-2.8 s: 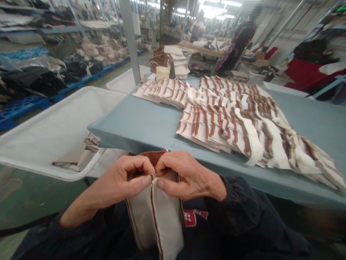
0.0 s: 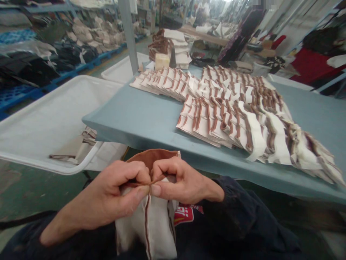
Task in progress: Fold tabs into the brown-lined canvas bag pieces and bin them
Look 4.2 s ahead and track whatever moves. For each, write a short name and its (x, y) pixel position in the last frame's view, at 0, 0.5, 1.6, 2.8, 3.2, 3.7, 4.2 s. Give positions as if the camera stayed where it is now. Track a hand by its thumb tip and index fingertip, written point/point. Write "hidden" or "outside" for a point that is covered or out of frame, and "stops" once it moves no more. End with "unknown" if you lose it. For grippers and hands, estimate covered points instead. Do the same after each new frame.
brown-lined canvas bag piece: (148, 211) (144, 220) (142, 226) (129, 212) (168, 198) (171, 199) (172, 203)
left hand: (146, 179)/(135, 197) (127, 191)/(131, 206) (142, 195)/(128, 217) unknown
right hand: (137, 205)/(162, 190) (125, 226)/(163, 192) (121, 227)/(165, 208) (153, 192)/(159, 187) (160, 189)/(169, 180) (163, 176)/(172, 178) (163, 172)/(173, 178)

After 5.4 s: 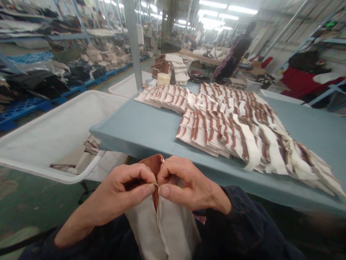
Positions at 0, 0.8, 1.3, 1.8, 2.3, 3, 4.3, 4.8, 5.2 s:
brown-lined canvas bag piece: (161, 213) (161, 209) (164, 207) (165, 215) (168, 209) (162, 204) (161, 210) (158, 211) (157, 212)
left hand: (154, 183)/(150, 195) (157, 183)/(156, 198) (160, 180)/(159, 195) (163, 207)/(159, 219) (159, 195)/(155, 212) (159, 186)/(152, 203) (160, 190)/(160, 200) (157, 191)/(155, 202) (159, 193)/(158, 205)
right hand: (153, 190)/(163, 192) (161, 184)/(161, 187) (166, 175)/(170, 187) (177, 165)/(174, 176) (177, 170)/(177, 175) (164, 181)/(163, 186) (171, 185)/(169, 189) (168, 187)/(164, 190) (167, 182)/(166, 190)

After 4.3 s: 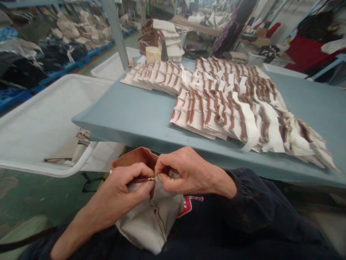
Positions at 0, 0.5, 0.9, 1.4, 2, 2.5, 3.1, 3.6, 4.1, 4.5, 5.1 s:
brown-lined canvas bag piece: (151, 202) (147, 203) (147, 204) (147, 211) (147, 205) (144, 203) (154, 197) (157, 197) (152, 197) (150, 198) (139, 201)
left hand: (150, 182)/(151, 192) (147, 182)/(145, 194) (149, 184)/(148, 197) (149, 189)/(146, 200) (147, 184)/(144, 196) (145, 177)/(144, 187) (142, 171)/(145, 177) (143, 174)/(150, 180) (142, 172)/(142, 184) (139, 173)/(135, 180) (137, 176)/(129, 190)
right hand: (162, 175)/(160, 180) (158, 177)/(154, 181) (157, 173)/(157, 180) (158, 175)/(159, 184) (152, 175)/(153, 178) (149, 180)/(153, 176) (152, 177)/(160, 177) (157, 181)/(162, 182) (152, 175)/(158, 180) (150, 175)/(154, 177) (136, 190)/(153, 182)

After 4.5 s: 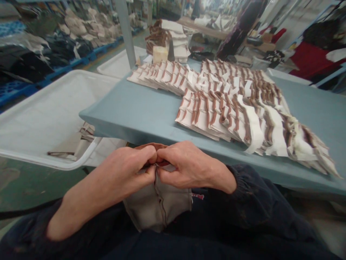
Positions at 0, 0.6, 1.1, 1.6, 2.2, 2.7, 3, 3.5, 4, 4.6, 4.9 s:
brown-lined canvas bag piece: (158, 191) (149, 193) (148, 196) (148, 191) (147, 194) (162, 187) (167, 183) (171, 183) (158, 185) (154, 184) (146, 181)
left hand: (148, 167)/(145, 173) (147, 169)/(139, 182) (156, 179)/(146, 197) (155, 160)/(146, 177) (145, 171)/(149, 180) (147, 174)/(163, 174) (147, 175)/(171, 169) (148, 170)/(163, 160) (155, 170)/(153, 183) (147, 153)/(149, 176) (136, 154)/(138, 170)
right hand: (158, 169)/(161, 172) (146, 182)/(162, 176) (132, 202)/(164, 187) (145, 168)/(167, 176) (151, 179)/(165, 179) (159, 181)/(170, 182) (162, 179)/(176, 175) (170, 171)/(177, 177) (163, 175)/(167, 181) (152, 158)/(164, 176) (146, 176)/(153, 181)

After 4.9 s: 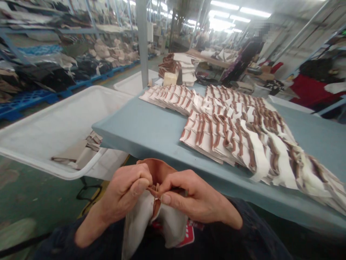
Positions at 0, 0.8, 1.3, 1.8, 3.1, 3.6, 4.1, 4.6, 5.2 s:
brown-lined canvas bag piece: (154, 207) (166, 210) (168, 217) (162, 206) (172, 215) (169, 221) (163, 216) (164, 213) (165, 208)
left hand: (148, 179)/(146, 193) (182, 226)/(157, 247) (176, 210)/(157, 225) (145, 189)/(127, 215) (159, 190)/(161, 204) (154, 189)/(159, 197) (153, 192)/(152, 199) (153, 187)/(157, 197) (159, 185)/(160, 194)
right hand: (155, 202)/(159, 206) (163, 251)/(182, 229) (167, 212)/(176, 218) (181, 175)/(176, 185) (165, 195)/(171, 194) (165, 190)/(167, 203) (152, 189)/(163, 192) (161, 188)/(162, 191) (158, 184)/(165, 187)

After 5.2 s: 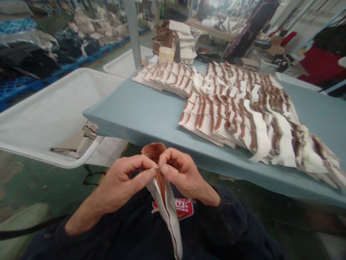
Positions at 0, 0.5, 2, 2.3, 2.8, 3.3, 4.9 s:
brown-lined canvas bag piece: (162, 191) (160, 195) (157, 205) (160, 203) (160, 200) (160, 199) (160, 194)
left hand: (154, 170)/(157, 179) (148, 172)/(157, 174) (146, 181)/(138, 191) (153, 185)/(147, 191) (153, 178)/(147, 188) (154, 174)/(151, 185) (148, 176)/(151, 189)
right hand: (153, 168)/(162, 172) (152, 172)/(162, 173) (146, 192)/(160, 188) (148, 187)/(162, 183) (153, 187)/(161, 184) (159, 176)/(162, 180) (151, 168)/(170, 182)

